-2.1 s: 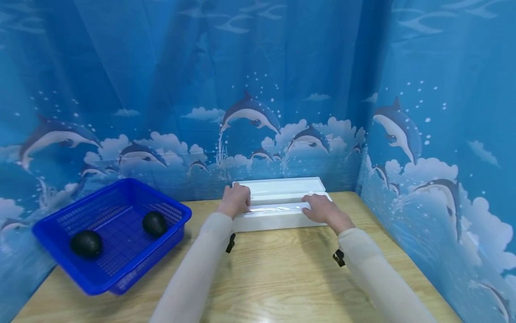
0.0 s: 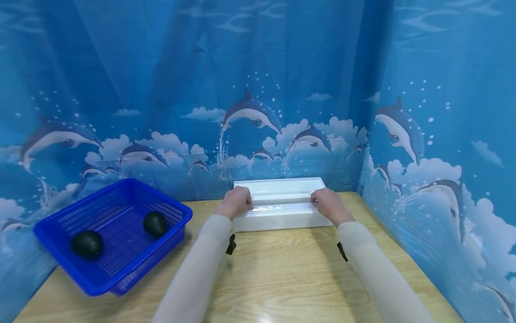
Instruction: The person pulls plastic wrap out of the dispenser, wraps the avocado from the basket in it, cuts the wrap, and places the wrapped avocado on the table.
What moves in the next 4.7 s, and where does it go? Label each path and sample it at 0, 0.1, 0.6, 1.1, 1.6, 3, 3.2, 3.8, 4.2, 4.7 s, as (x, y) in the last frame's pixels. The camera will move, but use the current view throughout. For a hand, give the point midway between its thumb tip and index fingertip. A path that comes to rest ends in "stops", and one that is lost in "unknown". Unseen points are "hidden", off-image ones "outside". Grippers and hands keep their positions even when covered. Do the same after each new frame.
clear plastic wrap sheet: (281, 207) (282, 207) (287, 205) (293, 203) (293, 201) (288, 201) (289, 202) (284, 201) stops
left hand: (252, 208) (252, 208) (265, 207) (280, 208) (276, 202) (265, 205) (266, 204) (255, 207) (251, 204) (251, 195)
right hand: (312, 203) (312, 202) (313, 196) (313, 196) (313, 195) (312, 194) (312, 194) (312, 194) (313, 192) (315, 187)

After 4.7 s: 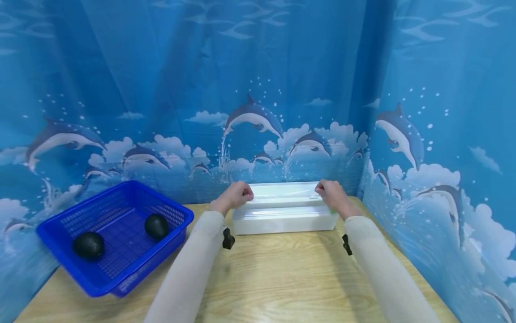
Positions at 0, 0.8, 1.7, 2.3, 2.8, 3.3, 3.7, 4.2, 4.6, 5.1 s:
clear plastic wrap sheet: (285, 201) (286, 197) (287, 190) (288, 183) (289, 178) (289, 175) (289, 173) (290, 176) (293, 184) (295, 190)
left hand: (252, 198) (253, 188) (251, 176) (252, 164) (252, 154) (249, 146) (248, 143) (248, 149) (250, 164) (250, 174)
right hand: (315, 191) (320, 186) (324, 172) (328, 160) (331, 150) (333, 143) (335, 141) (339, 149) (345, 169) (351, 178)

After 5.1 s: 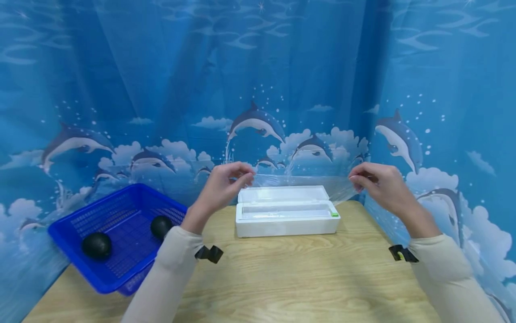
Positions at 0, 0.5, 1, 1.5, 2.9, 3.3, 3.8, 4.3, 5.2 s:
clear plastic wrap sheet: (297, 191) (298, 191) (298, 209) (298, 244) (293, 263) stops
left hand: (253, 176) (253, 177) (252, 205) (258, 260) (253, 311) (252, 314) (250, 316) (250, 316) (244, 307)
right hand: (351, 180) (355, 180) (357, 213) (350, 260) (342, 308) (344, 309) (345, 311) (345, 316) (349, 314)

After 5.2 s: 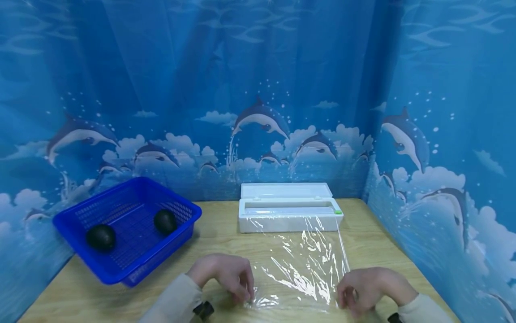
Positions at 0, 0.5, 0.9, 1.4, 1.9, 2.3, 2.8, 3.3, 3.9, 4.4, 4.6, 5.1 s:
left hand: (247, 302) (245, 287) (242, 279) (237, 269) (222, 251) (201, 227) (171, 214) (165, 210) (163, 218) (164, 222) stops
right hand: (351, 311) (340, 223) (336, 211) stops

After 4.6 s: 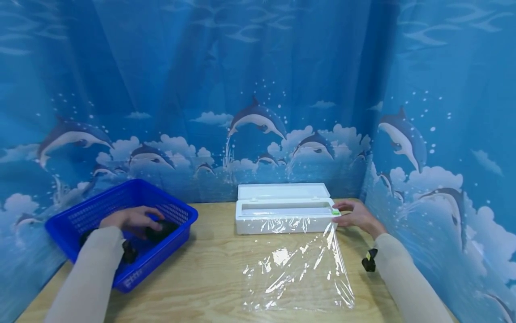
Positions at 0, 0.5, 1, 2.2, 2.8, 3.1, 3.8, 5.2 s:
dark avocado: (161, 230) (160, 231) (156, 217) (169, 205) (197, 205) (209, 211) (243, 235) (291, 250)
left hand: (160, 225) (161, 225) (155, 213) (170, 200) (197, 201) (210, 208) (244, 234) (292, 249)

